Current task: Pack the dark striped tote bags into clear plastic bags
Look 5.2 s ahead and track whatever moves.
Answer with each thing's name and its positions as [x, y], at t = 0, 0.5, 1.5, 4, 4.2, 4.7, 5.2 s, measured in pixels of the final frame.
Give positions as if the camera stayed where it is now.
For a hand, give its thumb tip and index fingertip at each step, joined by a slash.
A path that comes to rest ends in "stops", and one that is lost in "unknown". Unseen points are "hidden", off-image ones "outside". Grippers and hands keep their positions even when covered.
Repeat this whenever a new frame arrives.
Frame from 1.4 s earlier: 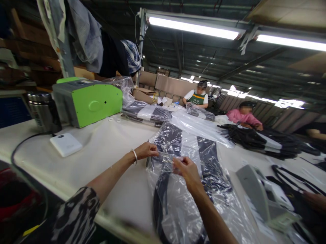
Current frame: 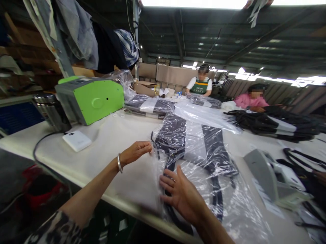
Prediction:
left hand: [153, 146]/[151, 153] [174, 146]/[170, 151] [169, 145]/[168, 142] [183, 149]/[182, 149] stops
right hand: [179, 165]/[164, 170] [180, 161]/[174, 163] [185, 151]/[186, 154] [266, 187]/[266, 187] [190, 153]/[193, 161] [184, 153]/[190, 156] [190, 150]/[196, 144]

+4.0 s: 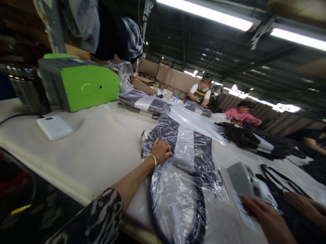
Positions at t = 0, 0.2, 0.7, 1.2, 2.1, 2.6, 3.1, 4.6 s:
left hand: [171, 153]/[170, 154] [171, 153]/[169, 154] [170, 153]/[169, 154] [170, 153]/[168, 154] [171, 152]/[168, 152] [171, 152]/[168, 151] [170, 153]/[168, 152] [145, 155]/[140, 143]
right hand: [243, 200]/[243, 201] [178, 159]/[180, 167] [171, 158]/[177, 162] [178, 155]/[185, 151] [268, 194]/[268, 200] [281, 212]/[291, 221] [231, 187]/[231, 187] unknown

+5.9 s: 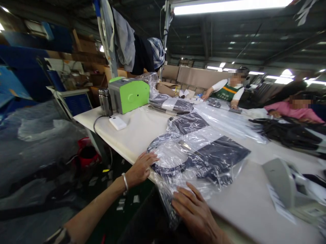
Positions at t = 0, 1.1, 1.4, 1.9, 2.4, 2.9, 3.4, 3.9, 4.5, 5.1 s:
dark striped tote bag in clear plastic bag: [196, 148] [194, 148] [197, 145] [199, 141] [196, 141] [196, 142] [197, 140] [199, 142] [197, 144] [197, 144]
left hand: [146, 171]/[160, 161] [160, 162]/[162, 164] [159, 163]/[160, 164] [170, 155]/[168, 155] [175, 157]/[172, 154] [175, 146]/[175, 150] [179, 142]/[177, 138] [179, 132]/[179, 137] [176, 142]/[175, 145] [181, 139]/[181, 141]
right hand: [182, 209]/[173, 203] [176, 199]/[172, 196] [183, 147]/[184, 150] [182, 136]/[181, 139] [180, 138]/[184, 144] [179, 138]/[179, 142] [182, 142]/[183, 146] [182, 141]/[184, 145] [185, 143]/[185, 146] [185, 143]/[185, 146]

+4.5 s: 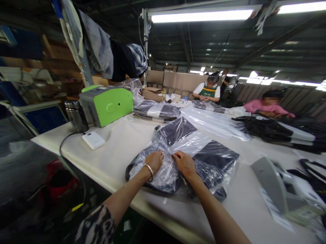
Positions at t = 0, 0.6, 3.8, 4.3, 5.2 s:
dark striped tote bag in clear plastic bag: [186, 155] [186, 154] [179, 156] stops
left hand: [163, 156]/[163, 158] [169, 151]/[169, 152] stops
right hand: [174, 155]/[174, 158] [174, 155]/[175, 158] [310, 224]/[325, 238] [170, 156]/[173, 156] [178, 149]/[187, 137]

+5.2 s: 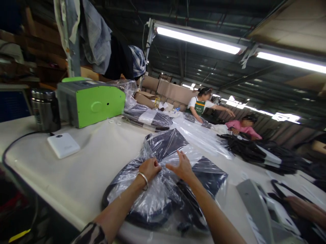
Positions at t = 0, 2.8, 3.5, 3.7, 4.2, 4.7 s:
left hand: [159, 168]/[157, 168] [156, 168]/[152, 179] [153, 170]/[152, 177] [154, 172]/[152, 177] [154, 170]/[152, 174] [154, 173]/[152, 174]
right hand: [169, 165]/[179, 152] [238, 196]/[239, 204] [161, 170]/[162, 171] [161, 172]/[162, 170] [162, 165]/[165, 156] [149, 156]/[153, 146]

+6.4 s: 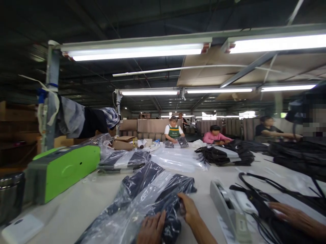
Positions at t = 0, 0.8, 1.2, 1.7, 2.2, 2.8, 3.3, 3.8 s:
dark striped tote bag in clear plastic bag: [145, 203] [126, 187] [141, 199] [146, 204] [147, 203] [147, 206] [145, 208] [143, 208]
left hand: [153, 230]/[166, 213] [130, 120]/[130, 121] [131, 140]/[130, 141] [136, 239]/[142, 218] outside/[140, 220] outside outside/[133, 243] outside/[127, 243]
right hand: [174, 191]/[177, 197] [182, 195]/[182, 181] [177, 182]/[177, 185] [195, 213]/[195, 214] [193, 242]/[194, 236] outside/[143, 240] [140, 238]/outside outside/[147, 239]

